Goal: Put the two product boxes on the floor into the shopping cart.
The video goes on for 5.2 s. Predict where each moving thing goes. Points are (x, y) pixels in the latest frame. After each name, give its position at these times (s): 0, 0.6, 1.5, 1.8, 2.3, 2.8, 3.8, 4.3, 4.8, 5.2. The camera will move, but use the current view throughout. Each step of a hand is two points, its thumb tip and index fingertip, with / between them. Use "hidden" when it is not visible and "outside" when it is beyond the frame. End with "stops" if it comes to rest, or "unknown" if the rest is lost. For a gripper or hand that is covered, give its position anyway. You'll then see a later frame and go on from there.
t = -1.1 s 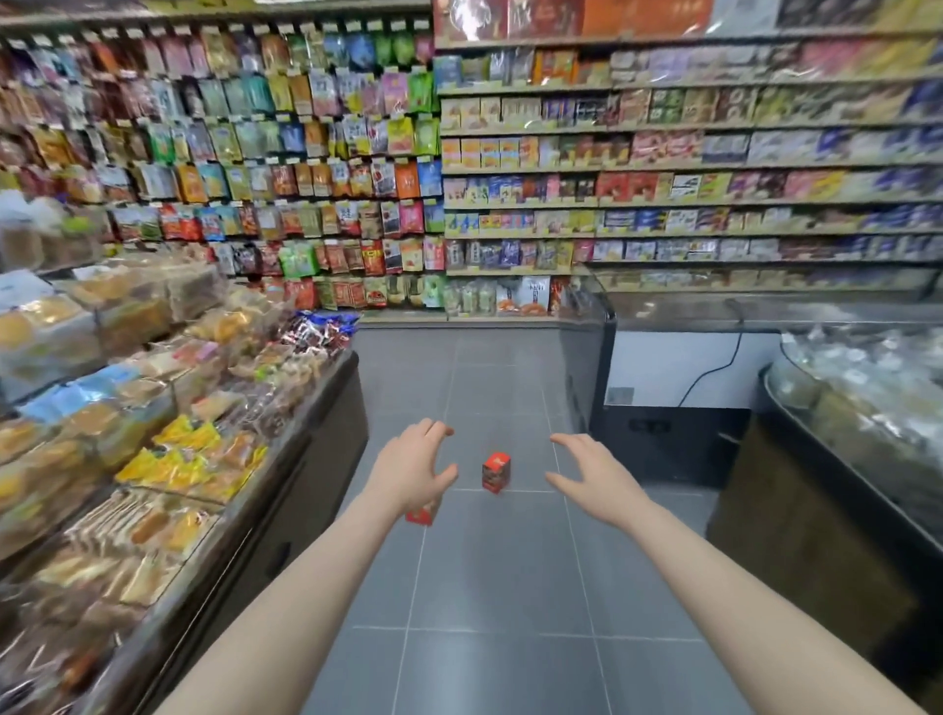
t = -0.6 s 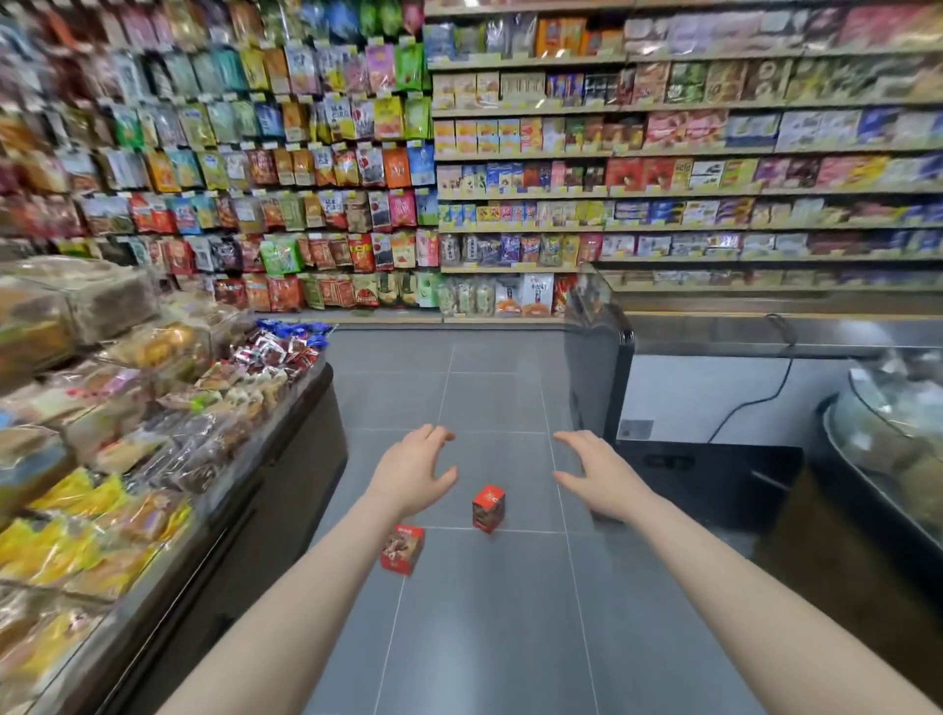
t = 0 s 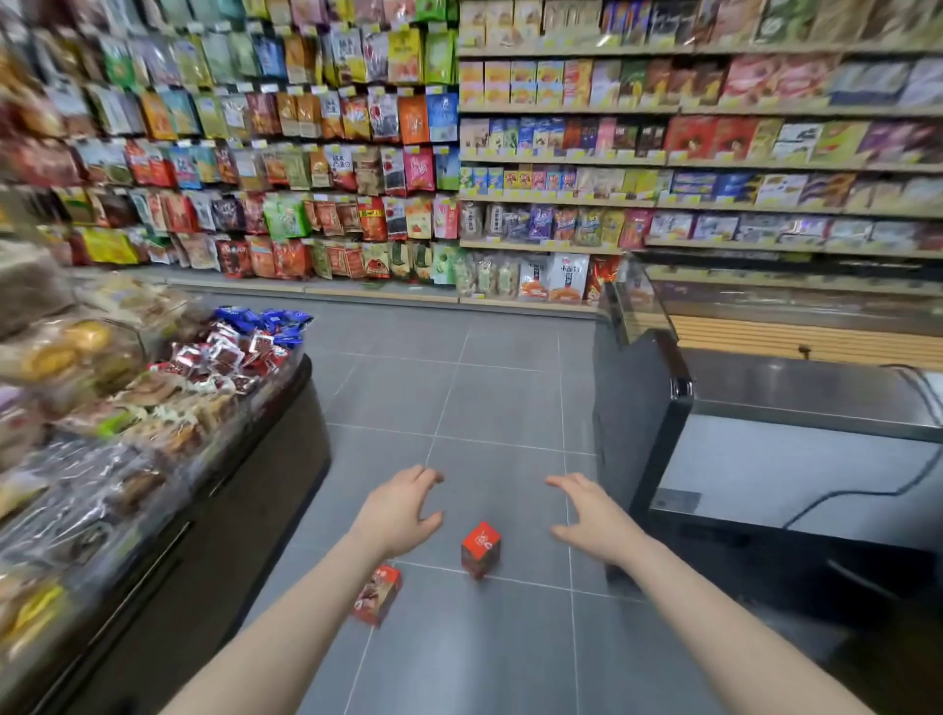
red snack box: (376, 594) (376, 594) (374, 590) (375, 586) (349, 456) (347, 351) outside hidden hidden hidden
red snack box: (480, 550) (480, 550) (478, 552) (471, 545) (430, 423) (420, 329) (207, 648) outside hidden hidden
left hand: (443, 510)/(440, 478) (415, 447)/(410, 436) (396, 597)/(367, 567) (391, 586)/(367, 555) (368, 458)/(346, 423) (373, 351)/(334, 311) outside unknown
right hand: (554, 528)/(547, 480) (498, 461)/(489, 436) (491, 566)/(470, 545) (481, 553)/(465, 537) (435, 421)/(426, 411) (423, 326)/(405, 304) (220, 659)/(105, 637) unknown

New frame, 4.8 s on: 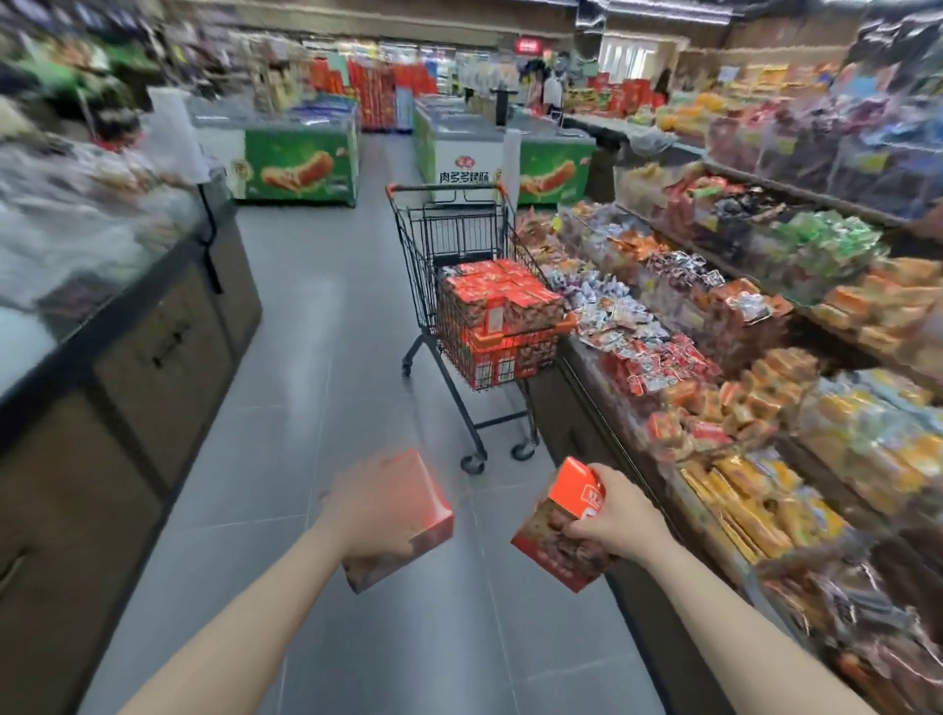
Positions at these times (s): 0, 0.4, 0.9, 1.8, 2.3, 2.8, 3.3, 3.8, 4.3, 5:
red snack box: (396, 519) (361, 413) (365, 324) (442, 248) (460, 244) (462, 250) (487, 232) (501, 223) (487, 232) (476, 290)
red snack box: (569, 525) (490, 414) (466, 322) (492, 273) (493, 282) (498, 297) stops
left hand: (416, 549)/(413, 447) (373, 429)/(378, 368) (376, 337)/(382, 296) (443, 258)/(457, 228) (454, 252)/(477, 231) (456, 259)/(480, 239) (475, 244)/(506, 220) (489, 213)/(510, 210) (480, 237)/(509, 227) (460, 295)/(484, 293)
right hand: (562, 529)/(580, 478) (484, 420)/(505, 390) (461, 328)/(485, 306) (487, 280)/(510, 267) (487, 291)/(510, 279) (484, 302)/(512, 297) (493, 232)/(518, 240) (504, 224)/(526, 221) (482, 226)/(515, 214) (468, 292)/(498, 287)

